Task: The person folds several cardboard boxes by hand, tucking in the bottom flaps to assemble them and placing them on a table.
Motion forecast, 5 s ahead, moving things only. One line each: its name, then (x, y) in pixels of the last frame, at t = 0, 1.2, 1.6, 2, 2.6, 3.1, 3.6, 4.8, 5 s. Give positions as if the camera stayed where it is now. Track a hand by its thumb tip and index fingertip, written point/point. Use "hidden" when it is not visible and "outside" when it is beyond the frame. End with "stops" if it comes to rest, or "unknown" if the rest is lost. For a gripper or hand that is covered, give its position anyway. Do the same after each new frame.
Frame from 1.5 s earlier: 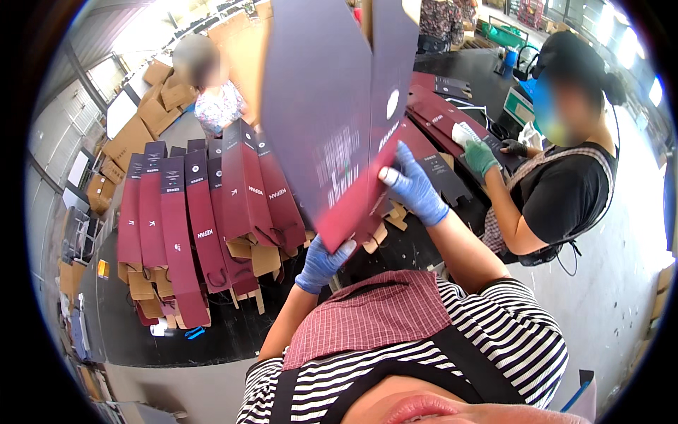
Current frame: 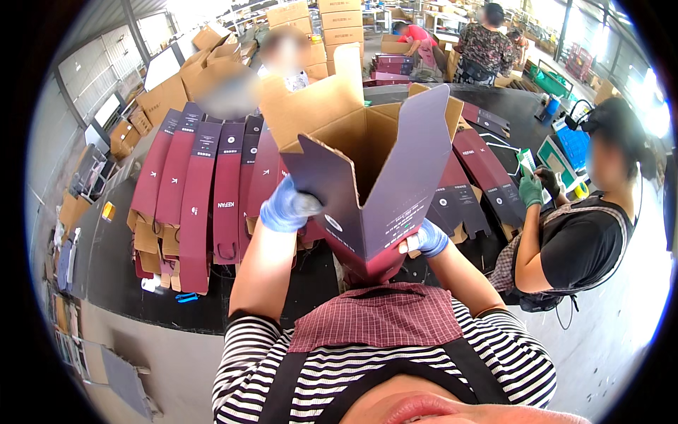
maroon and navy cardboard box: (366, 180) (390, 200) (394, 201) (402, 201) (395, 210) (404, 213) (391, 220) stops
left hand: (313, 210)/(343, 170) (384, 267)/(331, 174) (373, 276)/(339, 172) (377, 276)/(372, 210) (381, 282)/(367, 195) (384, 280)/(390, 217) (383, 280)/(395, 219) (390, 288)/(380, 227) (392, 287)/(382, 228)
right hand: (401, 249)/(375, 211) (469, 239)/(433, 116) (426, 194)/(421, 142) (446, 187)/(428, 140) (429, 212)/(422, 139) (434, 206)/(428, 111) (417, 238)/(389, 169) (410, 240)/(400, 209) (408, 238)/(393, 205)

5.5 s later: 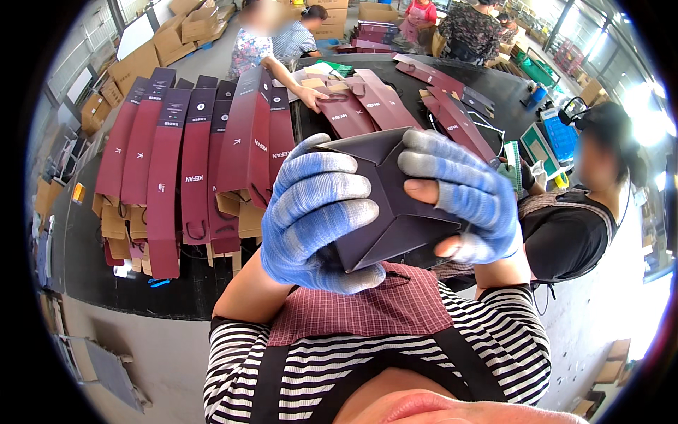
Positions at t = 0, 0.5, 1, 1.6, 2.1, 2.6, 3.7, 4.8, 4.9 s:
maroon and navy cardboard box: (392, 199) (395, 187) (424, 135) (202, 119) (207, 143) stops
left hand: (388, 276)/(375, 208) (391, 254)/(375, 177) (357, 237)/(326, 166) (206, 125)/(179, 105) (321, 238)/(324, 226) (325, 264)/(328, 248) (329, 263)/(331, 247) (321, 265)/(325, 248) (321, 265)/(325, 248)
right hand: (437, 261)/(409, 179) (423, 244)/(420, 152) (498, 151)/(471, 119) (413, 215)/(407, 211) (395, 241)/(393, 241) (395, 241)/(394, 241) (398, 239)/(398, 241) (396, 240)/(392, 241) (396, 240)/(392, 241)

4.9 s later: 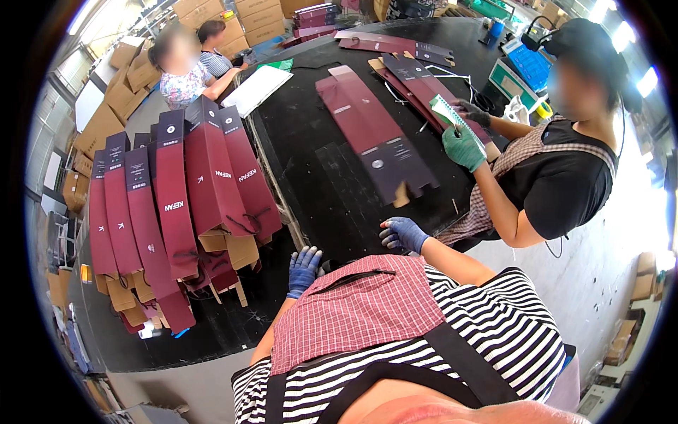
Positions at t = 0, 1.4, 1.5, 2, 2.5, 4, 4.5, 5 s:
maroon and navy cardboard box: (371, 132) (344, 163) (346, 161) (344, 153) (316, 128) (366, 154) (345, 164) (395, 159)
left hand: (321, 267)/(319, 250) (328, 226)/(310, 210) (328, 222)/(312, 209) (297, 192)/(307, 181) (305, 210)/(292, 155) (327, 256)/(227, 64) (345, 309)/(264, 79) (369, 295)/(351, 143)
right hand: (386, 222)/(382, 225) (372, 224)/(383, 214) (372, 219)/(380, 215) (409, 164)/(394, 144) (402, 84)/(387, 51) (548, 243)/outside (422, 185)/(438, 26) (489, 190)/(469, 30)

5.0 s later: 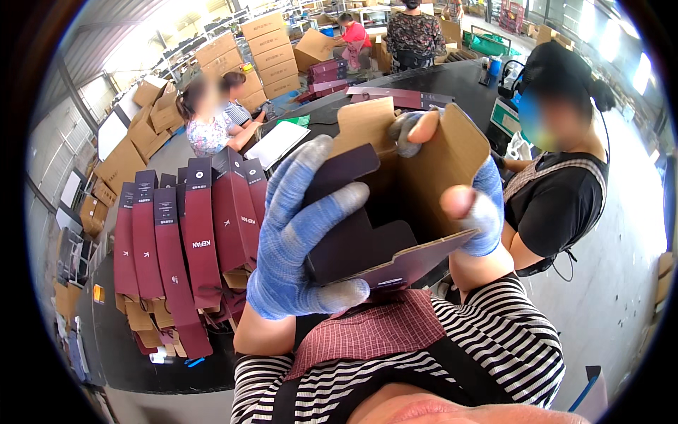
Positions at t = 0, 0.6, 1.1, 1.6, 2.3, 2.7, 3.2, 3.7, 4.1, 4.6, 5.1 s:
maroon and navy cardboard box: (392, 201) (400, 206) (377, 208) (391, 199) (392, 204) (399, 208) (395, 210) (391, 207) (390, 212) (388, 210) (399, 202)
left hand: (366, 293)/(350, 186) (390, 294)/(385, 201) (383, 280)/(374, 213) (388, 240)/(380, 188) (398, 257)/(376, 200) (406, 259)/(385, 203) (404, 260)/(381, 207) (398, 256)/(374, 202) (397, 261)/(372, 205) (394, 262)/(369, 209) (394, 254)/(362, 198)
right hand: (443, 209)/(426, 98) (443, 201)/(433, 107) (413, 175)/(389, 94) (420, 167)/(391, 131) (401, 192)/(383, 168) (402, 199)/(383, 169) (399, 199)/(374, 168) (397, 201)/(373, 164) (395, 209)/(375, 178) (416, 226)/(388, 185) (419, 248)/(396, 158)

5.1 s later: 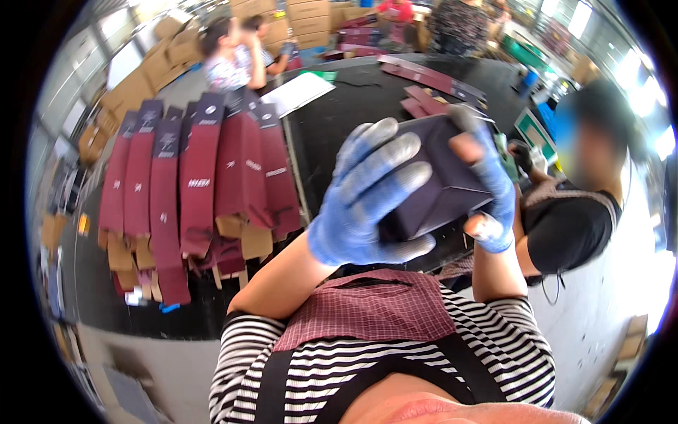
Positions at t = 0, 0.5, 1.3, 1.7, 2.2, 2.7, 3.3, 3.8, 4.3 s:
maroon and navy cardboard box: (432, 180) (425, 152) (313, 148) (309, 143) stops
maroon and navy cardboard box: hidden hidden (456, 136) (456, 136) (443, 140) (433, 136) (433, 136) (422, 144) (420, 149)
left hand: (426, 235)/(417, 167) (388, 231)/(360, 172) (337, 217)/(342, 203) (334, 218)/(335, 202) (331, 235)/(330, 221) (333, 233)/(333, 212) (350, 232)/(350, 214) (363, 240)/(366, 222) (331, 261)/(333, 242)
right hand: (462, 235)/(456, 134) (457, 143)/(440, 128) (402, 187)/(404, 179) (472, 207)/(483, 201) (437, 194)/(443, 188) (431, 199)/(453, 183) (435, 196)/(444, 193) (412, 197)/(420, 200) (413, 218)/(423, 204)

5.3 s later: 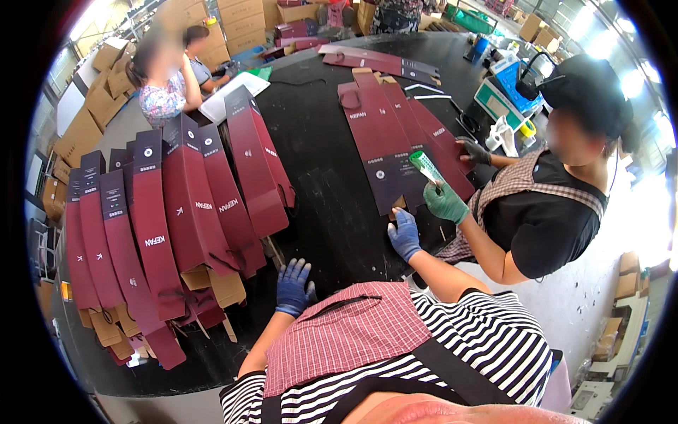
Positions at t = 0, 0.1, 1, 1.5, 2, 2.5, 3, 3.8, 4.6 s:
maroon and navy cardboard box: (379, 140) (381, 141) (382, 146) (329, 196) (352, 219) (312, 179) (285, 222) (313, 225) (420, 207)
left hand: (311, 282)/(309, 264) (311, 282)/(308, 263) (312, 278)/(308, 260) (291, 233)/(302, 227) (304, 237)/(317, 222) (264, 314)/(245, 244) (267, 260)/(227, 181) (299, 336)/(278, 236) (432, 329)/(297, 193)
right hand: (390, 224)/(396, 206) (398, 215)/(407, 199) (401, 201)/(400, 198) (371, 262)/(361, 249) (407, 222)/(405, 200) (417, 153)/(393, 123) (403, 283)/(291, 160) (407, 267)/(333, 198) (429, 309)/(421, 187)

